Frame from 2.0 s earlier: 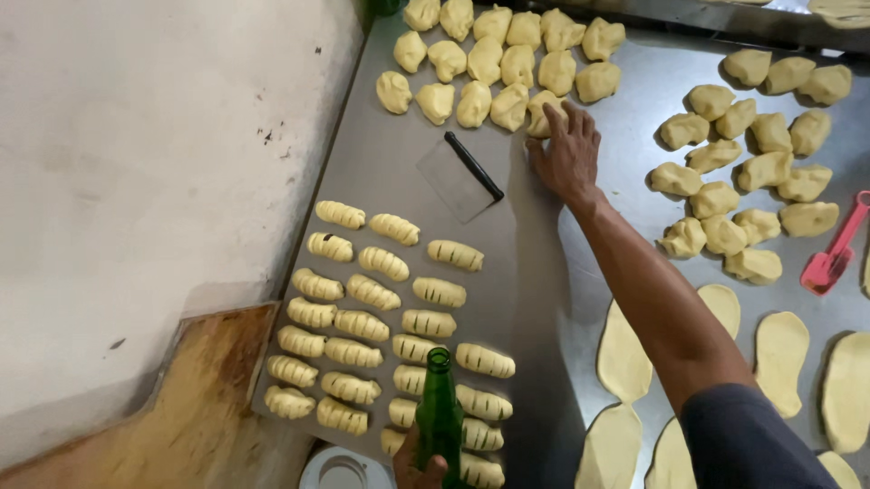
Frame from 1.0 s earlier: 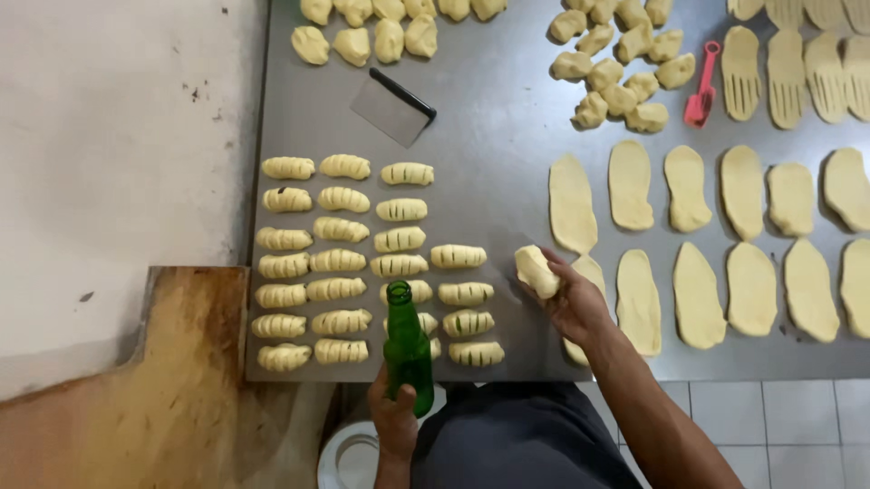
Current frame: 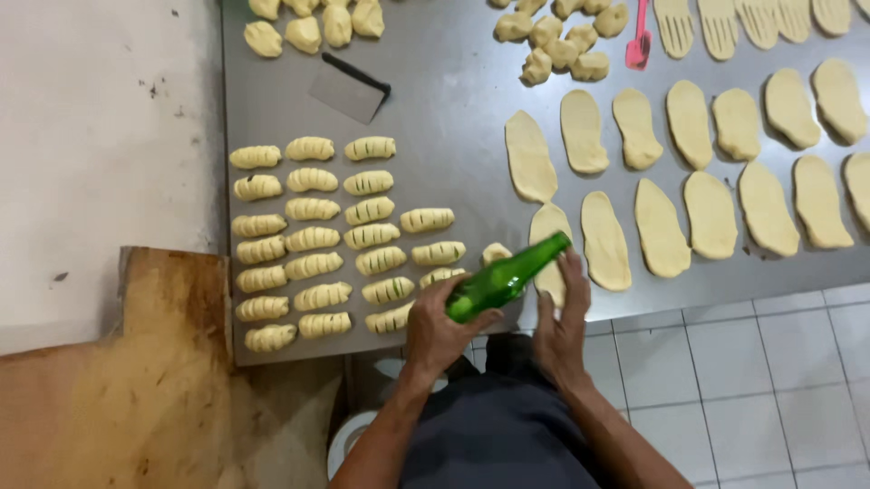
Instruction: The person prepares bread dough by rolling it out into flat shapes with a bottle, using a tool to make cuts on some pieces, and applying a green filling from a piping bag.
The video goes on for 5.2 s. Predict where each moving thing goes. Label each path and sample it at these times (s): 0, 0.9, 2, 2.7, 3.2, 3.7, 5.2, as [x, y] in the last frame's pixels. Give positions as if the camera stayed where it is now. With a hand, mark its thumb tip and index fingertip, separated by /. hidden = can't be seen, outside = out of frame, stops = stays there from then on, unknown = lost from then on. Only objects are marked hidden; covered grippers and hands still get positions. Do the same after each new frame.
small green glass bottle: [503, 280] [520, 233] [516, 226] [483, 252] [438, 252] [475, 143] [500, 193]
piece of yellow dough: [496, 254] [511, 281] [509, 293] [512, 283] stops
piece of yellow dough: hidden hidden hidden outside [494, 80] [473, 125] [474, 129]
left hand: [505, 318]/[470, 277] [510, 217]/[504, 196] [520, 253]/[509, 208] [481, 255]/[455, 252] [453, 272]/[422, 267] [481, 173]/[446, 143] [485, 195]/[493, 165]
right hand: [539, 298]/[555, 264] [516, 232]/[512, 211] [517, 244]/[512, 214] [422, 9]/outside [517, 58]/[493, 61] [500, 176]/[521, 138] [514, 219]/[500, 186]

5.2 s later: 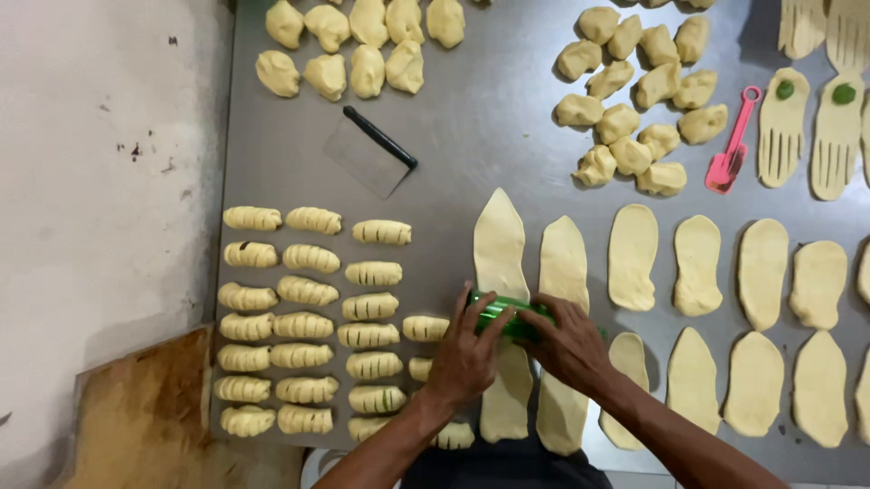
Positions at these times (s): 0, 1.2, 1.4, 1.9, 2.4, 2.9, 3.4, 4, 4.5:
small green glass bottle: [514, 318] [444, 353] [420, 363] [389, 392] [363, 383] [346, 380] [362, 379] [352, 335] [458, 254]
piece of yellow dough: hidden outside [547, 136] [444, 305] [362, 243] [392, 305] [424, 325] [442, 235] [450, 252]
left hand: [495, 327]/[512, 299] [442, 383]/[426, 367] [420, 396]/[421, 370] [382, 425]/[399, 384] [363, 414]/[373, 380] [350, 409]/[364, 377] [364, 405]/[379, 373] [356, 373]/[363, 352] [456, 274]/[464, 232]
right hand: [524, 335]/[516, 305] [556, 2]/outside [571, 152]/[552, 122] [468, 279]/[452, 268] [395, 214]/[420, 155] [422, 283]/[410, 266] [451, 302]/[435, 291] [434, 257]/[450, 221] [476, 252]/[475, 232]

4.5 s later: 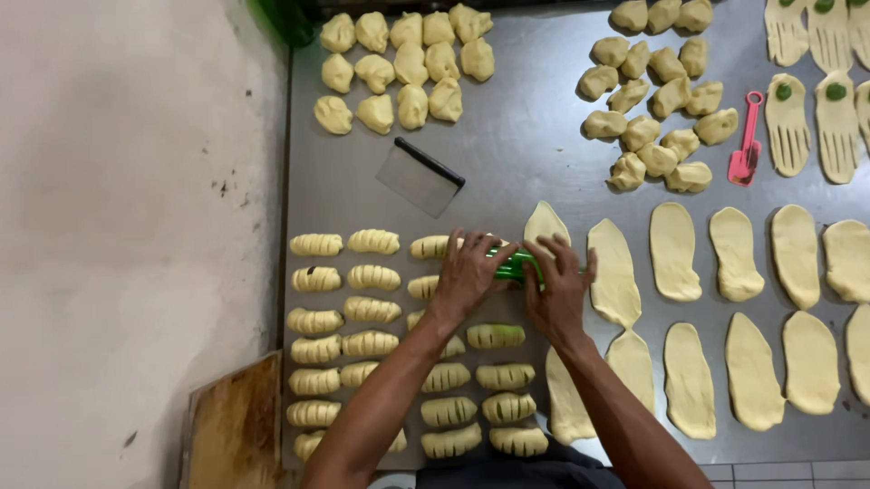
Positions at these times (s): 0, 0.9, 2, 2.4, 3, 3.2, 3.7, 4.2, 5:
small green glass bottle: [514, 265] [515, 188] [513, 198] [533, 134] [526, 120] stops
piece of yellow dough: [507, 264] [496, 249] [495, 267] [490, 261] stops
pink plastic scoop: [746, 145] [746, 145] [746, 145] [746, 145] [736, 151] [721, 165] [670, 185] [496, 245] [494, 249]
left hand: [508, 287]/[514, 246] [504, 166]/[489, 143] [507, 230]/[507, 175] [542, 165]/[512, 126] [529, 161]/[498, 129] [508, 225]/[486, 201] [454, 354]/[446, 342] [414, 395]/[414, 380] [370, 395]/[375, 382]
right hand: [528, 263]/[526, 244] [509, 174]/[513, 186] [507, 183]/[508, 183] [733, 167]/[738, 155] [753, 145]/[723, 134] [775, 139]/[715, 133] [709, 216]/[699, 207] [499, 274]/[506, 271] [491, 275]/[493, 281]

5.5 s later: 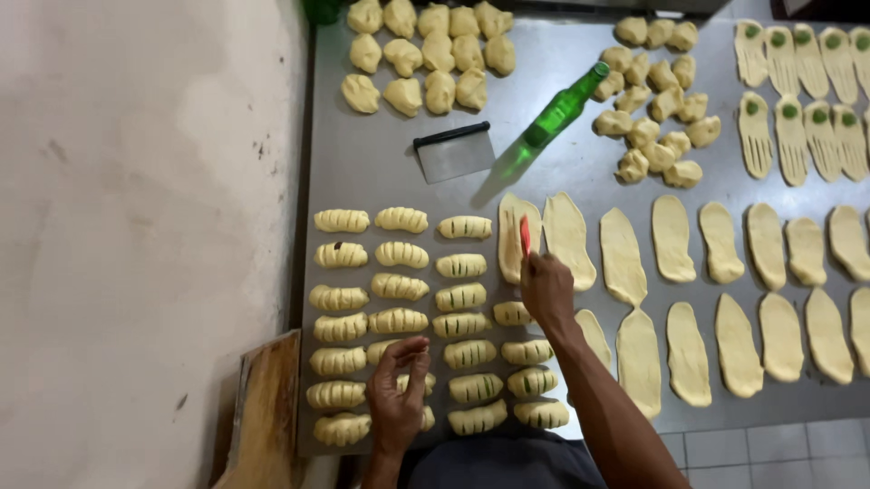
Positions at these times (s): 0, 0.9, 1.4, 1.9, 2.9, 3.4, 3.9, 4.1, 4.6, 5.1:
pink plastic scoop: [525, 235] [531, 228] [528, 210] [549, 211] [573, 233] [606, 242] [614, 229] [614, 232] [616, 225] [650, 225]
left hand: [422, 350]/[424, 339] [425, 351]/[427, 339] [439, 358]/[442, 346] [448, 354]/[451, 342] [437, 364]/[437, 348] [443, 368]/[442, 351] [476, 375]/[475, 359] [500, 381]/[497, 365] [545, 388]/[543, 372] [575, 389]/[574, 373]
right hand: [523, 254]/[525, 269] [532, 249]/[533, 265] [530, 233]/[527, 239] [550, 236]/[550, 243] [574, 249]/[572, 260] [604, 267]/[602, 275] [614, 254]/[614, 267] [613, 257]/[611, 254] [622, 249]/[617, 251] [647, 247]/[642, 245]

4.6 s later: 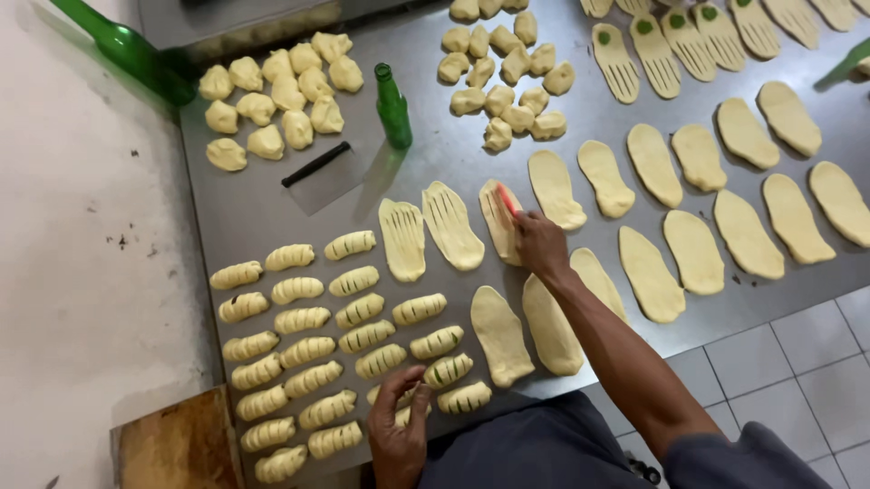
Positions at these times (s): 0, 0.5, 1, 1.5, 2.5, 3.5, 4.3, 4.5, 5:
pink plastic scoop: [507, 201] [541, 191] [557, 185] [565, 182] [580, 162] [614, 175] [652, 160] [645, 161] [643, 147]
left hand: [421, 383]/[420, 368] [449, 377]/[447, 362] [472, 355]/[471, 339] [500, 336]/[498, 321] [498, 349]/[497, 333] [589, 328]/[583, 313] [613, 314]/[606, 300] [618, 311]/[614, 296] [618, 302]/[614, 287]
right hand: [519, 222]/[518, 225] [545, 214]/[544, 212] [563, 203]/[566, 215] [571, 201]/[571, 210] [588, 191]/[583, 193] [622, 194]/[620, 200] [657, 185]/[657, 192] [654, 181]/[650, 183] [655, 172]/[650, 175]

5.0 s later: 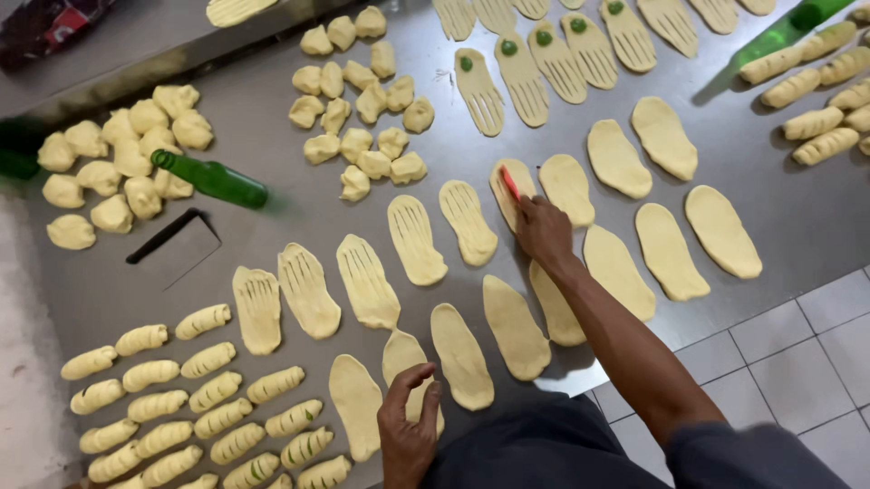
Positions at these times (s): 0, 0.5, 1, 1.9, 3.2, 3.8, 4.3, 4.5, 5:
pink plastic scoop: [510, 183] [515, 179] [536, 180] [570, 189] [613, 171] [619, 158] [618, 149] [625, 139] [622, 137]
left hand: [435, 385]/[433, 367] [438, 383]/[437, 366] [443, 388]/[442, 370] [470, 367]/[469, 350] [560, 345]/[556, 327] [576, 335]/[572, 318] [649, 253]/[647, 224] [652, 216]/[639, 175] [685, 242]/[652, 201]
right hand: [522, 210]/[522, 211] [526, 201]/[524, 200] [543, 207]/[544, 211] [580, 213]/[580, 219] [617, 191]/[614, 191] [628, 178]/[623, 181] [627, 169]/[624, 175] [635, 163]/[631, 167] [633, 158]/[628, 158]

